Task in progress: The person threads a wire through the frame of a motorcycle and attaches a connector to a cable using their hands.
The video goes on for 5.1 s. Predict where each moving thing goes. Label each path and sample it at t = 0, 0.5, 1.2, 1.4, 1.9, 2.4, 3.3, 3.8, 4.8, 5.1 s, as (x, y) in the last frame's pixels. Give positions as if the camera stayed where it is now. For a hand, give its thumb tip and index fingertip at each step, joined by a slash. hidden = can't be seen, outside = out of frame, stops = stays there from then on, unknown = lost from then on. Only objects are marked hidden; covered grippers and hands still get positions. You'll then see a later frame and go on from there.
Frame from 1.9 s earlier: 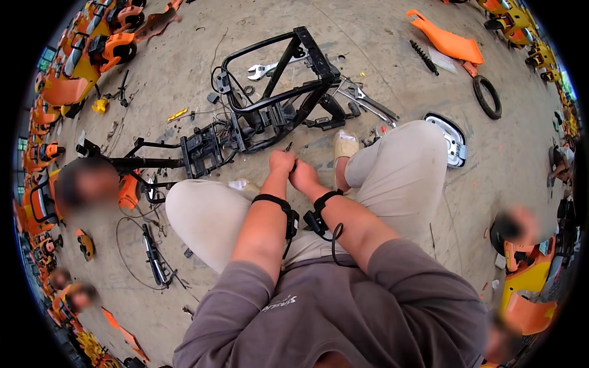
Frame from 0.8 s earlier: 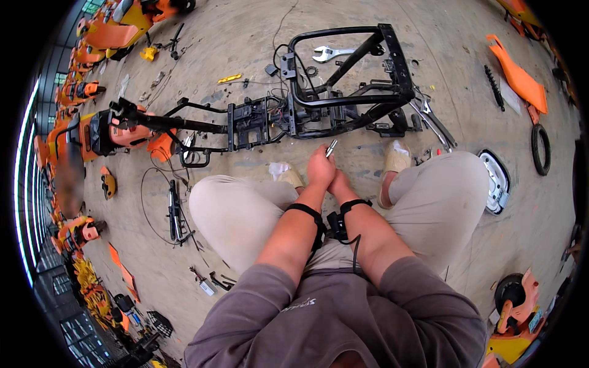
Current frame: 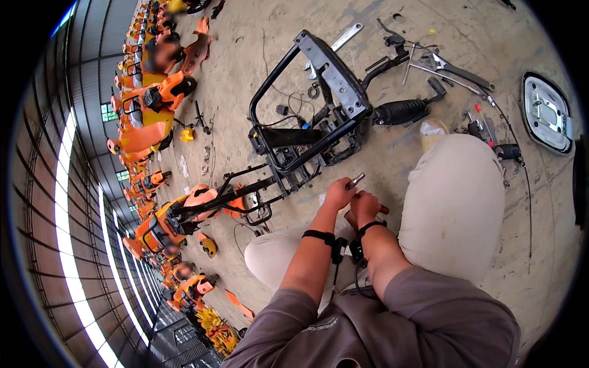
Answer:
ratchet wrench with red handle: (357, 184) (329, 172) (335, 178) (336, 178) (340, 164) stops
left hand: (354, 187)/(348, 186) (315, 163)/(312, 158) (332, 165)/(323, 161) (329, 165)/(320, 163) (334, 148)/(324, 146) (314, 173)/(317, 167) (316, 100)/(316, 104) (351, 128)/(328, 136) (322, 128)/(319, 129) (321, 124)/(319, 126)
right hand: (355, 196)/(358, 198) (358, 195)/(360, 195) (351, 194)/(351, 196) (349, 195)/(352, 196) (350, 198)/(349, 199) (348, 190)/(350, 191) (427, 133)/(431, 132) (438, 94)/(441, 98) (450, 117)/(470, 121) (450, 117)/(468, 117)

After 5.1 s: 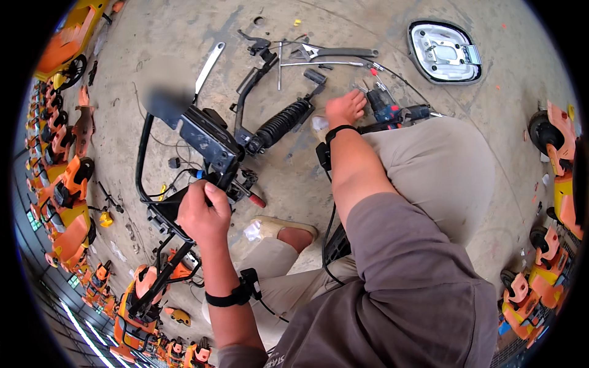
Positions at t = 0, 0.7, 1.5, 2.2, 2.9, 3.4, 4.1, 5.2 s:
small combination wrench: hidden hidden hidden hidden (318, 59) (323, 70) (265, 42) (206, 214)
right hand: (340, 101)/(359, 93) (347, 91)/(355, 90) (353, 90)/(355, 91) (349, 87)/(350, 88) (324, 61)/(327, 56) (326, 72)/(332, 73) (243, 13)/(238, 14) (208, 217)/(202, 209)

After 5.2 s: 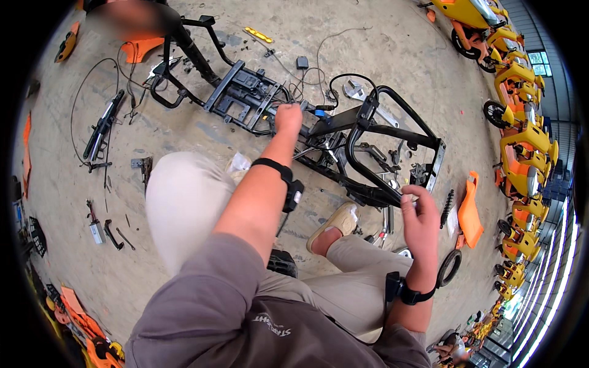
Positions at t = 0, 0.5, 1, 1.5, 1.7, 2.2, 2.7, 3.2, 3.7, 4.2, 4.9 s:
small combination wrench: (411, 201) (403, 246) hidden hidden hidden hidden hidden hidden hidden (427, 178) (408, 178)
thin grey cable: (320, 48) (320, 48) (320, 48) (346, 52) (344, 52) hidden hidden hidden (394, 98) (458, 184) (458, 178)
left hand: (286, 103)/(288, 108) (302, 108)/(302, 106) (289, 108)/(291, 104) (305, 87)/(307, 95) (307, 62)/(313, 72) (267, 93)/(274, 104) (285, 60)/(287, 72) (291, 46)/(298, 56) (394, 67)/(391, 81) (400, 167)/(388, 168) (398, 181)/(390, 177)
right hand: (403, 197)/(404, 190) (386, 247)/(390, 228) (403, 248)/(408, 231) (382, 226)/(381, 214) (377, 188)/(376, 180) (323, 142)/(319, 135) (331, 194)/(334, 176) (345, 172)/(341, 161) (357, 167)/(361, 160) (428, 202)/(424, 182) (412, 186)/(406, 186)

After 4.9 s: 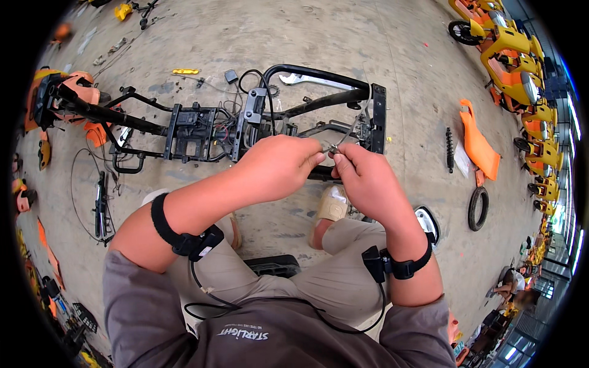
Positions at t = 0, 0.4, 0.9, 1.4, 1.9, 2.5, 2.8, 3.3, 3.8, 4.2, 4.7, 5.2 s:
small combination wrench: (333, 150) (327, 150) (323, 148) (346, 153) (345, 147) (351, 141) (361, 135) (376, 153) (401, 169) (372, 145) (338, 120) (315, 120)
thin grey cable: (348, 134) (331, 132) (336, 133) (322, 119) (327, 127) (332, 137) (338, 154) (318, 202) (309, 201) (318, 163) (325, 129) (331, 106)
left hand: (320, 159)/(313, 158) (308, 152)/(300, 152) (307, 152)/(296, 154) (298, 133)/(287, 133) (298, 137)/(288, 137) (299, 144)/(291, 140) (303, 144)/(295, 141) (314, 135)/(308, 130) (305, 135)/(297, 128) (271, 141)/(262, 140) (317, 113)/(309, 114) (299, 129)/(293, 130)
right hand: (339, 158)/(337, 160) (334, 159)/(332, 159) (332, 159)/(322, 154) (348, 140)/(332, 134) (348, 151)/(335, 122) (360, 124)/(347, 118) (369, 116)/(352, 111) (379, 135)/(369, 131) (396, 157)/(390, 129) (348, 139)/(334, 129) (331, 131)/(329, 125) (313, 135)/(307, 128)

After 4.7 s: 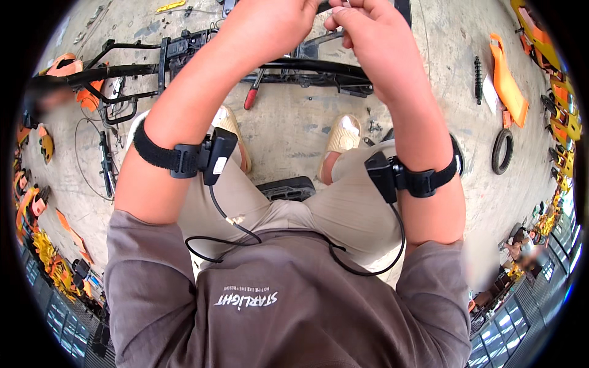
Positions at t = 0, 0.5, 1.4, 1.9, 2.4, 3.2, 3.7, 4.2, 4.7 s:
small combination wrench: (346, 5) (310, 0) outside outside outside (337, 10) (304, 49) (285, 80) (327, 12)
thin grey cable: outside outside outside outside (339, 1) (337, 32) (291, 29) (249, 41) (302, 14)
left hand: outside/(306, 2) (294, 18)/(287, 22) (306, 14)/(304, 14) (304, 18)/(299, 15) (311, 29)/(303, 40) (324, 132)/(314, 117) outside outside outside/(289, 2)
right hand: (337, 17)/(335, 13) (310, 16)/(301, 12) (325, 5)/(323, 10) outside/(313, 10) outside (322, 21)/(318, 28) (288, 57)/(294, 54) (286, 91)/(287, 83) (325, 15)/(321, 21)

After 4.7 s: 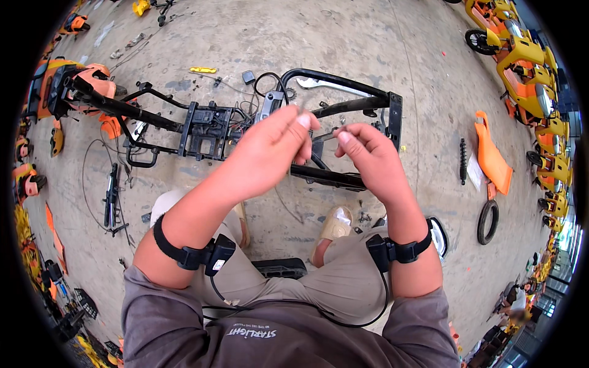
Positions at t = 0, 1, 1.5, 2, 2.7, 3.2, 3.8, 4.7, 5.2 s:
small combination wrench: (339, 133) (337, 133) (339, 134) (338, 133) (338, 148) (336, 136) (334, 136) (340, 135) (340, 135)
thin grey cable: (322, 137) (330, 132) (330, 131) (330, 131) (327, 134) (328, 133) (327, 133) (332, 130) (334, 130)
left hand: (303, 114)/(315, 127) (328, 139)/(326, 145) (325, 142)/(326, 139) (323, 144)/(322, 138) (319, 145)/(318, 142) (323, 143)/(325, 131) (322, 138)/(322, 133) (325, 138)/(328, 124) (328, 136)/(327, 125)

